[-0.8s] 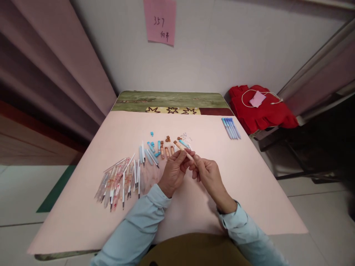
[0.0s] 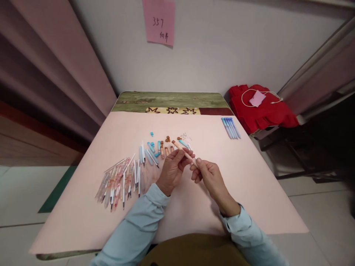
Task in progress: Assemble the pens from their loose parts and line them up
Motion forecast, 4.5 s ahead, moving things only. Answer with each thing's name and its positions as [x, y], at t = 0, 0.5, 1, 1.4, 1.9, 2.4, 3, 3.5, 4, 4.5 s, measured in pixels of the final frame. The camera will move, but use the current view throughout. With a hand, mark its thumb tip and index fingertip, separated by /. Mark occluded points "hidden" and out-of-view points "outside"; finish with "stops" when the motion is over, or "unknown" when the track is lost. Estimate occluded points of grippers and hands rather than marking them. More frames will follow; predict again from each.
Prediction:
peach pen with brown top: [186, 154] [188, 157] [190, 160] [200, 156] [196, 152] [183, 156] [213, 153] [212, 155] stops
left hand: [184, 151]/[187, 151] [186, 151]/[190, 153] [188, 153]/[193, 157] [203, 154]/[204, 154] [199, 147]/[203, 153] [187, 152]/[190, 156] [190, 190]/[196, 174] [207, 196]/[213, 178] [207, 203]/[213, 195] [170, 142]/[173, 141]
right hand: [197, 158]/[191, 170] [198, 157]/[191, 172] [195, 161]/[190, 174] [206, 162]/[203, 160] [202, 155]/[199, 169] [186, 163]/[185, 170] [215, 161]/[210, 165] [217, 161]/[214, 165] [216, 161]/[213, 166] [213, 162]/[211, 167]

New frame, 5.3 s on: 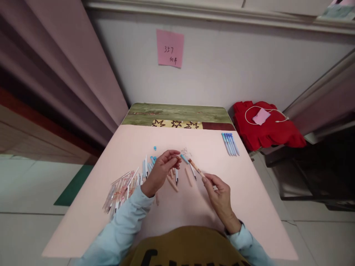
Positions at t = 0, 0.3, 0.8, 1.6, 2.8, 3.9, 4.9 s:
peach pen with brown top: [200, 172] [199, 174] [197, 175] [195, 177] [185, 174] [183, 169] [182, 168]
left hand: [178, 158]/[180, 155] [177, 158]/[179, 157] [179, 160]/[182, 158] [180, 162]/[183, 160] [182, 160]/[182, 158] [175, 150]/[171, 144] [181, 154]/[174, 140]
right hand: [204, 180]/[202, 178] [204, 180]/[201, 178] [203, 182]/[201, 180] [201, 184]/[197, 182] [182, 173]/[182, 174] [191, 168]/[183, 173] [182, 179]/[181, 180]

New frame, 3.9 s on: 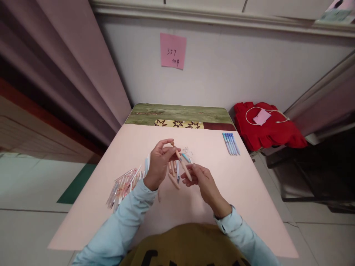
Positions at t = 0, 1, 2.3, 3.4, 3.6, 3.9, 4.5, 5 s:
peach pen with brown top: [184, 166] [184, 164] [195, 170] [183, 172] [184, 175] [185, 175] [185, 172] [190, 171]
left hand: [177, 147]/[173, 141] [183, 150]/[176, 137] [192, 179]/[192, 175] [176, 160]/[174, 155] [178, 160]/[176, 156] [180, 159]/[179, 157] [182, 157]/[182, 155] [186, 157]/[180, 152]
right hand: [192, 164]/[184, 169] [184, 174]/[183, 176] [192, 176]/[193, 184] [190, 179]/[188, 187] [188, 181]/[187, 187] [189, 181]/[188, 187] [188, 180]/[184, 183] [190, 179]/[191, 178]

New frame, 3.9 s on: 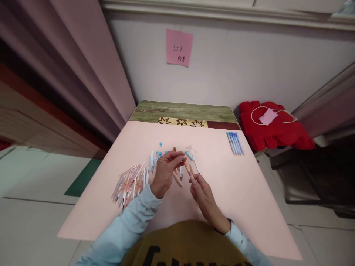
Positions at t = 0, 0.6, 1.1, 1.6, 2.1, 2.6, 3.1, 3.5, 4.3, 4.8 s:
peach pen with brown top: [189, 172] [190, 169] [194, 168] [228, 141] [227, 138] [227, 140] [228, 139] [228, 139] [229, 144] [229, 144]
left hand: [184, 156]/[183, 154] [186, 154]/[186, 152] [190, 155]/[185, 149] [191, 193]/[193, 193] [191, 193]/[192, 195] [191, 193]/[192, 195] [190, 193]/[192, 195] [190, 193]/[192, 195] [155, 170]/[156, 169] [155, 170]/[156, 170]
right hand: [192, 178]/[191, 184] [192, 177]/[187, 180] [194, 176]/[194, 176] [230, 150]/[229, 151] [229, 145]/[229, 146] [229, 145]/[230, 146] [230, 143]/[231, 145] [226, 143]/[228, 145] [193, 174]/[193, 175] [179, 182]/[182, 182]

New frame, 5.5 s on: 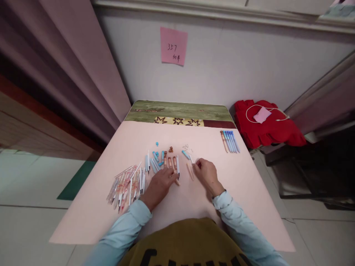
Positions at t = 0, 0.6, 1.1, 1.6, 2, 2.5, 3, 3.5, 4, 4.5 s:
peach lower pen barrel: [175, 180] [173, 160] [181, 162] [185, 167] [189, 166] [186, 176] [206, 165] stops
white pen refill: [192, 161] [200, 160] [205, 161] [206, 159] [197, 159] [199, 159] stops
left hand: [174, 179]/[178, 180] [175, 162]/[175, 161] [182, 162]/[183, 157] [188, 170]/[194, 163] [188, 172]/[195, 164] [189, 171]/[187, 173] [177, 168]/[177, 166] [162, 173]/[162, 171] [150, 167]/[150, 165] [152, 169]/[152, 167]
right hand: [197, 164]/[197, 167] [200, 166]/[199, 161] [210, 160]/[205, 159] [209, 157]/[205, 158] [197, 162]/[194, 165] [187, 178]/[190, 176] [208, 167]/[208, 168] [209, 167]/[209, 165] [189, 176]/[189, 177] [172, 169]/[176, 166]

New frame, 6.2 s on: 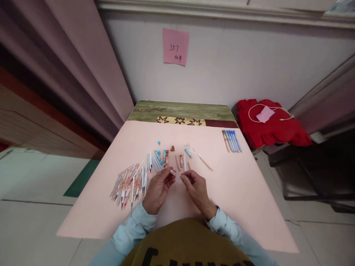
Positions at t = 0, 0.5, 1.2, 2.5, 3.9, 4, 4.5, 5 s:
brown patterned upper pen barrel: [172, 172] [172, 166] [170, 164] [177, 165] stops
small white pen part: hidden hidden [194, 155] [185, 166] [185, 166] [185, 166] [182, 168] hidden
left hand: [171, 168]/[172, 168] [168, 162]/[170, 162] [167, 163]/[169, 162] [175, 164]/[178, 164] [178, 166]/[180, 165] [179, 166]/[180, 165] [179, 167]/[182, 166] [176, 166]/[178, 166]
right hand: [183, 176]/[182, 178] [196, 150]/[196, 151] [198, 154]/[198, 156] [188, 166]/[187, 167] [187, 167]/[187, 166] [186, 169]/[184, 166] [185, 170]/[182, 167] [205, 161]/[204, 160]

